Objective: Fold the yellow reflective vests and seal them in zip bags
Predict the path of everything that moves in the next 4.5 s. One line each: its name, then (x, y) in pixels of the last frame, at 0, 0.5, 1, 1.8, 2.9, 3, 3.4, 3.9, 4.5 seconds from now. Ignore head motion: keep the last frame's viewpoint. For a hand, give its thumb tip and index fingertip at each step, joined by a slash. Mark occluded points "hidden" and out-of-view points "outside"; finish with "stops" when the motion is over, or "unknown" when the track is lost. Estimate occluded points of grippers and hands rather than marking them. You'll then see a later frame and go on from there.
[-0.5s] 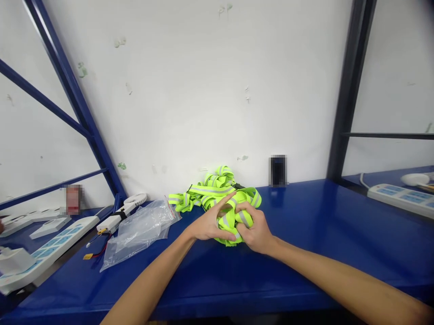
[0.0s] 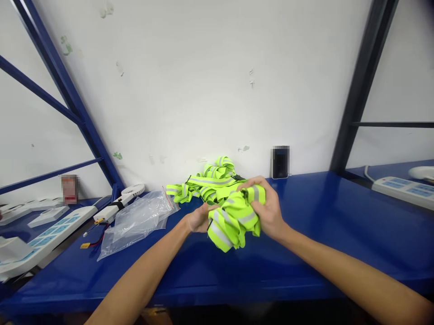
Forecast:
yellow reflective strap vest: (235, 218) (236, 196) (233, 199) (236, 200) (235, 211) (235, 211) (234, 217) (223, 220) (235, 211)
left hand: (207, 203)/(232, 218) (220, 191)/(241, 201) (222, 191)/(234, 196) (232, 193)/(241, 191) (234, 209)/(238, 195) (233, 209)/(239, 196) (229, 197)/(234, 195) unknown
right hand: (250, 204)/(248, 191) (253, 185)/(256, 173) (237, 200)/(240, 171) (240, 197)/(235, 179) (236, 215)/(224, 196) (237, 215)/(224, 197) (225, 233)/(221, 205) (227, 235)/(216, 206) (231, 221)/(227, 198)

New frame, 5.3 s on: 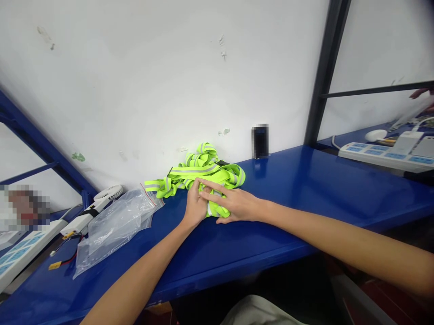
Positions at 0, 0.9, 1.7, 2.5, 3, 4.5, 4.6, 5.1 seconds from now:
yellow reflective strap vest: (216, 202) (219, 208) (216, 197) (213, 192) (208, 185) (210, 189) (210, 190) (213, 198)
clear zip bag: (119, 224) (119, 224) (119, 224) (123, 220) (157, 198) (192, 198) (196, 197) (202, 202)
left hand: (211, 184)/(210, 188) (210, 195)/(211, 178) (204, 191)/(210, 182) (128, 179)/(133, 185) (172, 169)/(191, 173) (211, 202)/(202, 172) (212, 203)/(206, 176) (217, 210)/(212, 183)
right hand: (222, 218)/(200, 195) (217, 220)/(205, 196) (207, 208)/(201, 190) (212, 190)/(213, 181) (210, 196)/(208, 185) (209, 196)/(203, 183) (211, 193)/(205, 182) (213, 190)/(214, 188)

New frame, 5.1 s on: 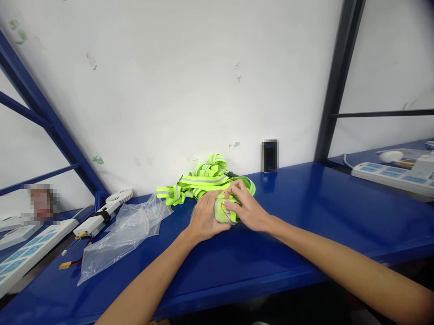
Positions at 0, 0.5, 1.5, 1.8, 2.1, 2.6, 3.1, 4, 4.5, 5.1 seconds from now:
yellow reflective strap vest: (224, 209) (224, 220) (209, 217) (207, 217) (206, 220) (208, 224) stops
clear zip bag: (213, 212) (208, 220) (209, 217) (208, 217) (209, 220) (209, 224) stops
left hand: (226, 222)/(224, 194) (225, 233)/(228, 204) (228, 227)/(229, 202) (234, 227)/(230, 197) (225, 212)/(227, 193) (225, 209)/(222, 195) (224, 209)/(220, 202) (223, 193)/(222, 202) (223, 196)/(221, 202) (225, 201)/(226, 205)
right hand: (226, 201)/(226, 199) (239, 219)/(230, 211) (232, 219)/(231, 220) (233, 212)/(234, 209) (232, 208)/(236, 213) (225, 204)/(226, 210) (223, 208)/(225, 212) (224, 209)/(225, 208) (224, 207)/(226, 208) (224, 210)/(227, 210)

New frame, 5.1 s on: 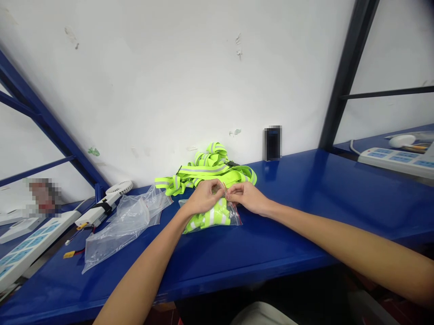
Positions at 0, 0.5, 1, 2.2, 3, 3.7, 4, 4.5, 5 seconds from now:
yellow reflective strap vest: (209, 214) (209, 214) (209, 214) (210, 214) (208, 217) (206, 217) (225, 243) (239, 250) (245, 250)
clear zip bag: (211, 214) (210, 214) (211, 214) (211, 214) (209, 217) (206, 217) (225, 245) (240, 252) (246, 252)
left hand: (225, 190)/(226, 194) (224, 191)/(224, 196) (223, 188)/(222, 196) (223, 188)/(220, 195) (225, 194)/(222, 194) (219, 190)/(217, 186) (216, 211)/(216, 213) (232, 212)/(219, 214) (237, 208)/(222, 214)
right hand: (224, 200)/(227, 199) (226, 202)/(228, 204) (226, 200)/(228, 206) (227, 200)/(229, 207) (225, 199)/(226, 204) (225, 194)/(227, 200) (225, 208)/(225, 214) (231, 209)/(243, 210) (235, 210)/(253, 201)

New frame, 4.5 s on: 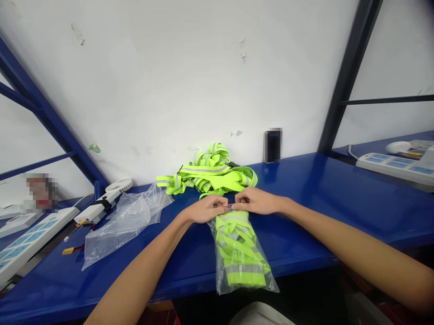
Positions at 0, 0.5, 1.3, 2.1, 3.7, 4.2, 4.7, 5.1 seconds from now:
yellow reflective strap vest: (240, 249) (246, 249) (182, 156) hidden (150, 184) stops
clear zip bag: (241, 251) (247, 251) (180, 155) hidden (148, 184) stops
yellow reflective strap vest: (220, 172) (220, 172) (220, 172) (220, 172) (236, 142) (240, 183) (247, 186) (250, 185)
clear zip bag: (140, 215) (140, 215) (140, 215) (143, 213) (175, 187) (176, 194) (181, 214) (181, 217)
left hand: (233, 211)/(220, 214) (238, 208)/(224, 214) (148, 140)/(156, 146) (160, 175)/(160, 177) (213, 195)/(212, 196) (211, 184)/(210, 189) (222, 205)/(218, 196) (214, 193)/(212, 178)
right hand: (233, 209)/(244, 211) (236, 209)/(254, 202) (243, 166)/(242, 180) (232, 198)/(221, 189) (228, 79)/(227, 86) (239, 153)/(237, 146) (228, 205)/(217, 187) (234, 181)/(228, 175)

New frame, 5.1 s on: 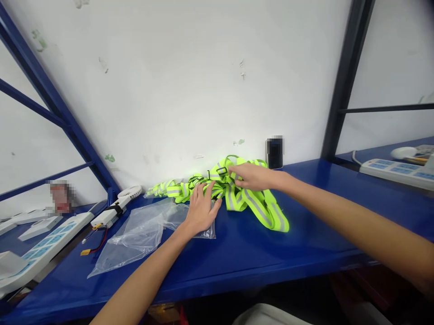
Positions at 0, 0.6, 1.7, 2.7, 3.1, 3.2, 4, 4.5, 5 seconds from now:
yellow reflective strap vest: (250, 190) (243, 191) (244, 193) (245, 198) (245, 196) (244, 195) (233, 193) (233, 190) (237, 194)
left hand: (219, 197)/(216, 183) (228, 193)/(211, 168) (224, 186)/(227, 181) (214, 177)/(226, 174) (216, 180)/(230, 176) (220, 179)/(228, 173) (212, 181)/(206, 184) (208, 173)/(216, 177) (229, 188)/(222, 167)
right hand: (237, 186)/(231, 181) (237, 173)/(233, 165) (235, 180)/(236, 162) (228, 189)/(226, 187) (233, 193)/(226, 184) (238, 190)/(229, 182) (224, 202)/(214, 182) (225, 187)/(228, 158) (229, 179)/(224, 161)

